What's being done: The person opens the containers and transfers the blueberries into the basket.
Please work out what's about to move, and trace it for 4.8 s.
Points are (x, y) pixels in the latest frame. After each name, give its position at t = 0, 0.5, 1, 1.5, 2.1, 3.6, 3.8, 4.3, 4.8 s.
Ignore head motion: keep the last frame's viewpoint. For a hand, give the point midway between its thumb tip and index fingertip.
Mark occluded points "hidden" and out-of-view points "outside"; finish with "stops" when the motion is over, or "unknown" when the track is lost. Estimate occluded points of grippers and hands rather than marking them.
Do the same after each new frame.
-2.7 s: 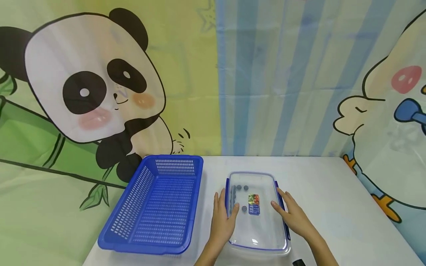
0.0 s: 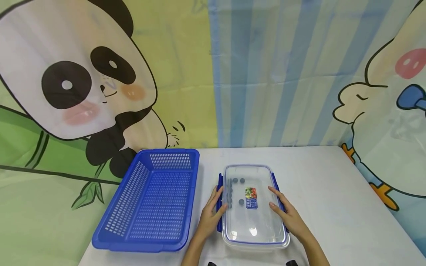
clear plastic lid with blue rim and label: (254, 205) (254, 205) (254, 205) (254, 205) (254, 205) (253, 204) (251, 203) (250, 202) (260, 197)
left hand: (223, 197) (224, 197) (229, 197) (229, 199) (228, 198) (224, 197) (223, 197) (222, 196) (231, 190)
right hand: (269, 196) (272, 195) (273, 195) (274, 195) (276, 197) (275, 195) (273, 195) (273, 194) (285, 189)

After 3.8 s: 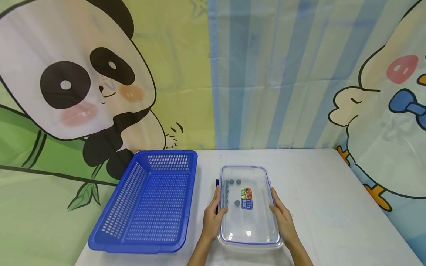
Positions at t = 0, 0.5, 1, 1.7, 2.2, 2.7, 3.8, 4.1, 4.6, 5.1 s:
clear plastic lid with blue rim and label: (248, 205) (247, 204) (258, 198) (346, 208) (341, 212) (343, 215) (338, 216) stops
left hand: (221, 198) (220, 197) (228, 192) (311, 200) (311, 206) (314, 208) (312, 209) (312, 210) (311, 209) (325, 218)
right hand: (270, 196) (271, 196) (282, 190) (369, 197) (365, 204) unknown

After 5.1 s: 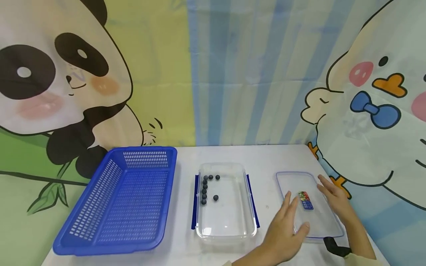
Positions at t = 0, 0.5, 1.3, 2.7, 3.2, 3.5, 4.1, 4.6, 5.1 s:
left hand: (297, 206) (198, 191) (199, 197) (198, 199) stops
right hand: (317, 181) (252, 190) (247, 192) (207, 198) (207, 202) (207, 202) stops

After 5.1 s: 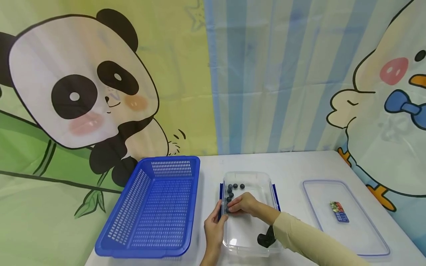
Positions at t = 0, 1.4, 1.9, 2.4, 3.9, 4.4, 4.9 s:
blueberry: (228, 210) (155, 212) (135, 244) stops
right hand: (228, 210) (153, 209) (155, 214) (175, 191) (240, 201) (242, 203) (241, 207)

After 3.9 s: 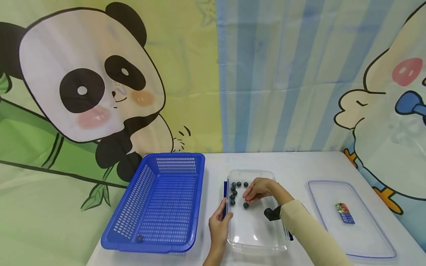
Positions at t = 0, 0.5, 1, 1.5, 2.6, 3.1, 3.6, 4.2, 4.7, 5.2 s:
blueberry: (246, 205) (246, 205) (243, 206) (233, 210) (233, 207) (208, 179) (151, 205) (156, 216) (146, 239) (146, 239)
right hand: (244, 199) (246, 202) (245, 206) (238, 209) (232, 206) (207, 180) (152, 202) (155, 212) (156, 213) (187, 181)

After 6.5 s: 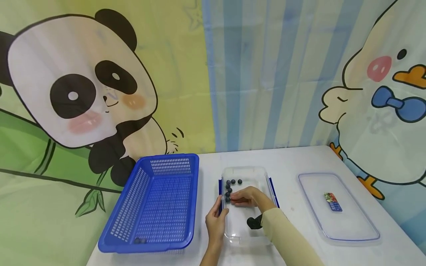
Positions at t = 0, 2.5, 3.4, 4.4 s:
blueberry: (228, 199) (185, 229) stops
right hand: (229, 198) (172, 190) (230, 191) (228, 196)

